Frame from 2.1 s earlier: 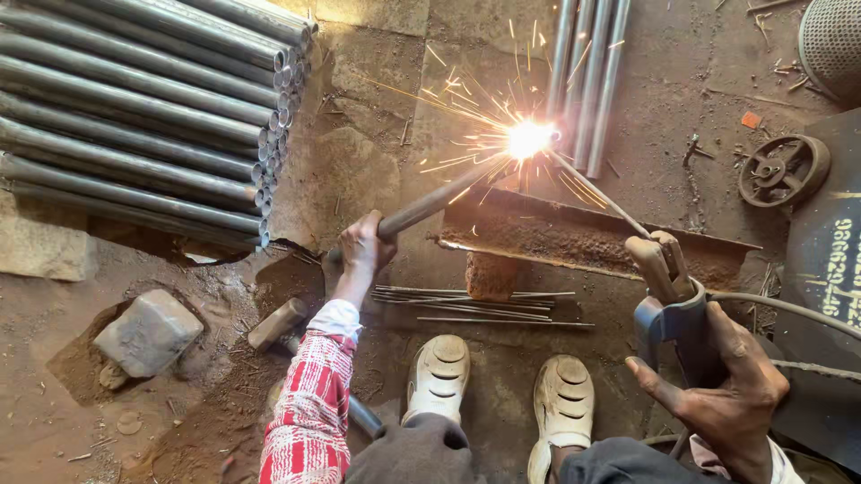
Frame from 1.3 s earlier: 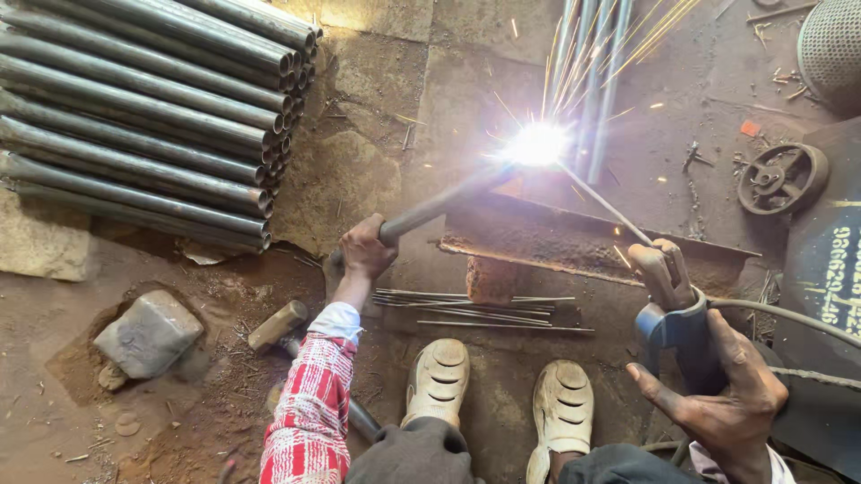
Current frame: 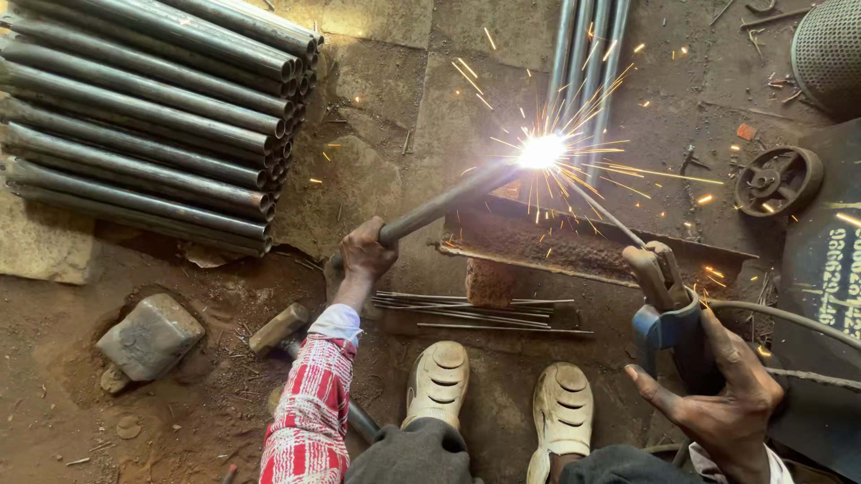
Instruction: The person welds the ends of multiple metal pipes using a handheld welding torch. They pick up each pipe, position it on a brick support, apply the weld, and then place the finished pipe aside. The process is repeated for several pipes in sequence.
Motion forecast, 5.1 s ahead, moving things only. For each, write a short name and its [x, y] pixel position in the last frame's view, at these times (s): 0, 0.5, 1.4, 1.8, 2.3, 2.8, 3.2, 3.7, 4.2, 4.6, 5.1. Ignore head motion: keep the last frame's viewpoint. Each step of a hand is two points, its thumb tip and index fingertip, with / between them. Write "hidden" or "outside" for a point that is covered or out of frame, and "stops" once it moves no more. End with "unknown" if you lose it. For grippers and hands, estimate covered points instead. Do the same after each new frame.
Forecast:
blue-handled welding electrode holder: [677, 323] [677, 322] [678, 326] [710, 332] [679, 327] [670, 311] stops
steel pipe with flattened end: [436, 207] [436, 207] [439, 207] [457, 194] [451, 201] [451, 197] [446, 200] stops
right hand: [635, 370]/[702, 308] [636, 371]/[701, 308] [636, 372]/[703, 310] [656, 372]/[746, 318] [636, 375]/[711, 311] [626, 362]/[695, 297] stops

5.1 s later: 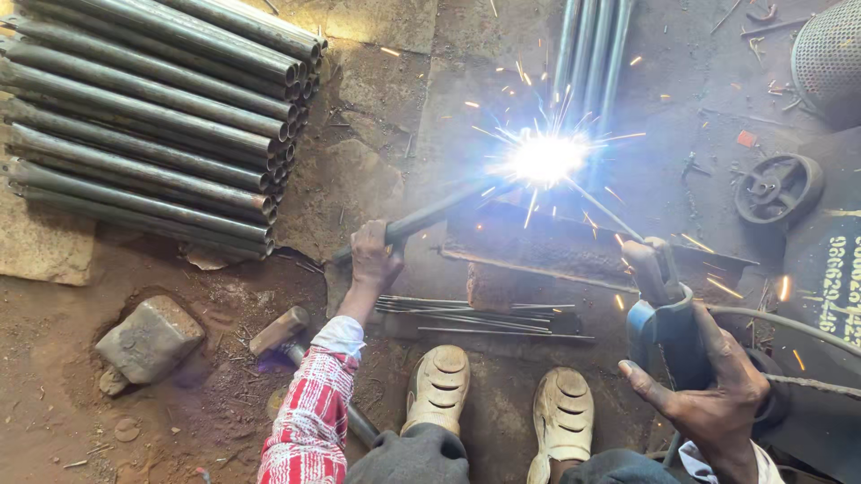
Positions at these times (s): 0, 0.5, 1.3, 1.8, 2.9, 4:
blue-handled welding electrode holder: [669, 316] [670, 317] [668, 317] [669, 317] [728, 330] [725, 353]
steel pipe with flattened end: [444, 206] [445, 206] [446, 206] [446, 206] [465, 145] [565, 68]
left hand: [403, 235]/[392, 225] [404, 235]/[392, 225] [402, 236]/[391, 224] [402, 235]/[392, 225] [443, 221]/[425, 201] [456, 80]/[440, 64]
right hand: [628, 368]/[691, 302] [630, 368]/[694, 304] [628, 367]/[690, 302] [627, 368]/[688, 303] [679, 372]/[765, 320] [674, 392]/[707, 338]

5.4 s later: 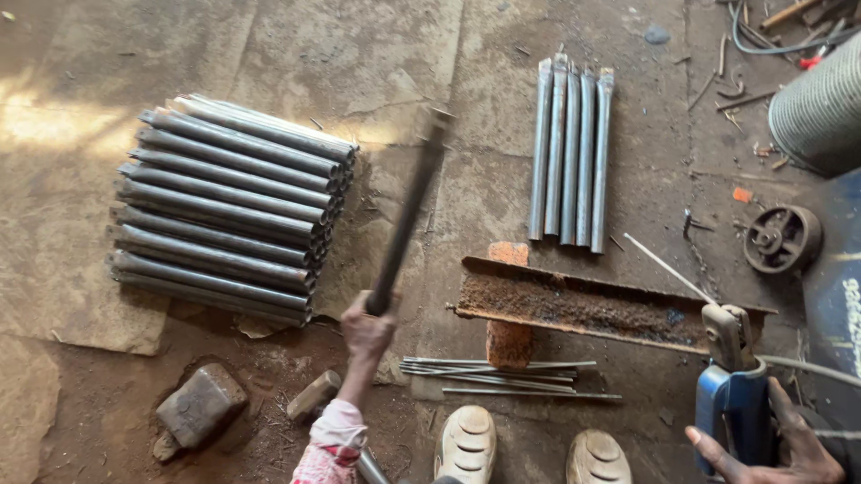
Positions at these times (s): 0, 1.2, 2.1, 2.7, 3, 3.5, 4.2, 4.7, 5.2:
blue-handled welding electrode holder: [733, 390] [661, 350] [649, 344] stops
steel pipe with flattened end: [409, 215] [476, 268] stops
left hand: [395, 292]/[381, 303] [426, 293]/[418, 296] [426, 296]/[419, 297] [427, 294]/[419, 294] stops
right hand: [709, 458]/[718, 410] [631, 406]/[685, 336] [620, 400]/[673, 331] stops

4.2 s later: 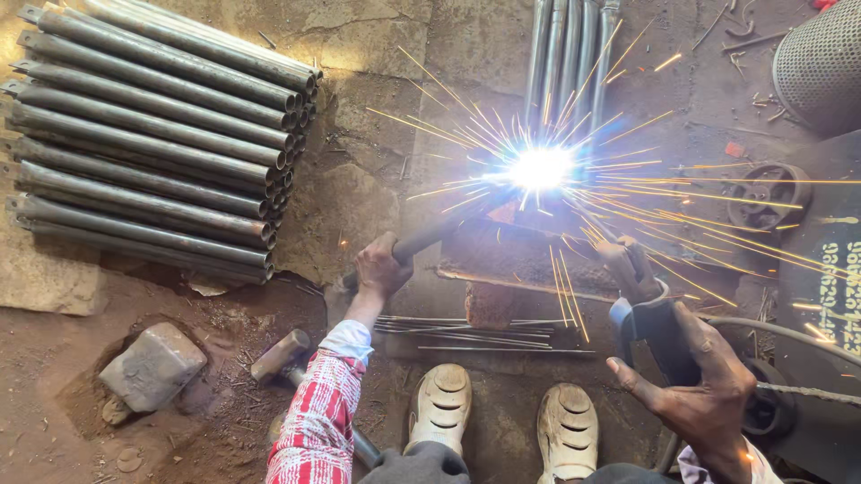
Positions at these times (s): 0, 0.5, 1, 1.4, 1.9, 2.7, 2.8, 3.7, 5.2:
right hand: [615, 366]/[678, 303] [617, 365]/[677, 303] [617, 366]/[677, 302] [615, 367]/[675, 302] [618, 366]/[676, 302] [627, 368]/[692, 308] [622, 368]/[686, 307] [606, 354]/[662, 289] [609, 359]/[666, 297]

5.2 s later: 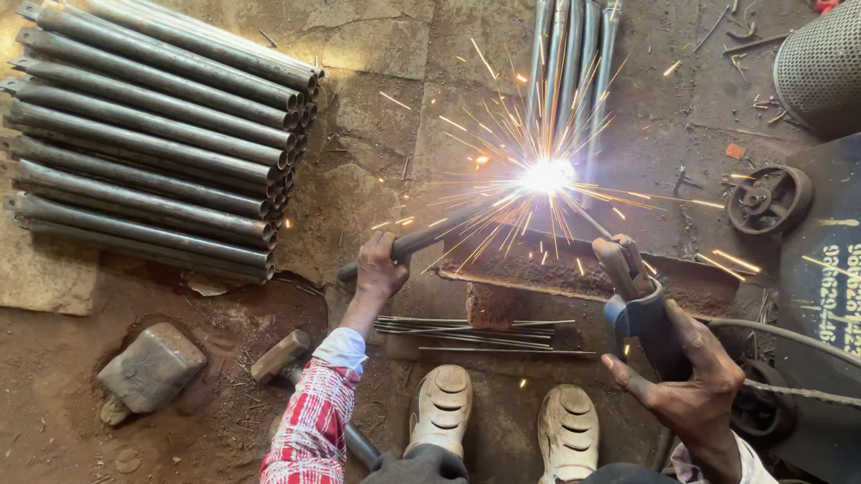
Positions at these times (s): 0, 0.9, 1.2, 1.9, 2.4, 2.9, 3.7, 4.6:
blue-handled welding electrode holder: [642, 309] [640, 310] [639, 310] [641, 312] [643, 311] [693, 320] [729, 394] [685, 340]
steel pipe with flattened end: [453, 222] [454, 221] [453, 222] [455, 223] [453, 223] [449, 221] [554, 65] [524, 116]
left hand: [403, 249]/[396, 244] [404, 249]/[398, 243] [404, 247]/[395, 244] [404, 249]/[395, 245] [406, 250]/[397, 244] [421, 291]/[408, 275] [502, 130]/[490, 116] [218, 167]/[189, 172]
right hand: [611, 361]/[669, 300] [611, 362]/[668, 301] [610, 362]/[666, 301] [610, 364]/[666, 302] [616, 366]/[670, 302] [651, 365]/[723, 307] [752, 383]/[735, 374] [657, 323]/[675, 305]

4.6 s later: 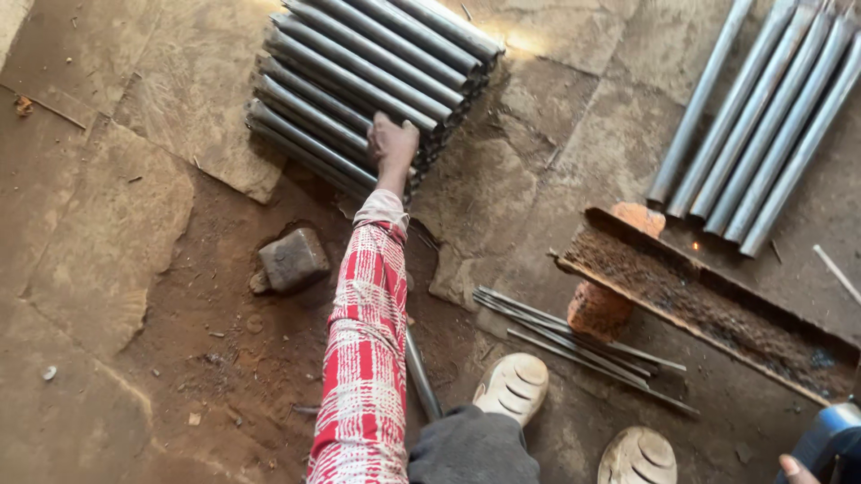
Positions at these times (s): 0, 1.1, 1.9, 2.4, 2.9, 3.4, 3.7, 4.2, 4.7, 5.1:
blue-handled welding electrode holder: [830, 446] [801, 403] [766, 383] [756, 359] [757, 356] [762, 360] stops
steel pipe with flattened end: [336, 101] [480, 159] [581, 240] stops
left hand: [409, 117]/[388, 116] [456, 241]/[443, 242] [525, 248]/[520, 244] [520, 246]/[520, 241] [519, 247]/[520, 242] [522, 249]/[523, 241] stops
right hand: [796, 410]/[831, 404] [747, 437]/[852, 405] [700, 421]/[808, 386] [693, 403]/[795, 363] [694, 401]/[796, 358] [699, 401]/[803, 363] stops

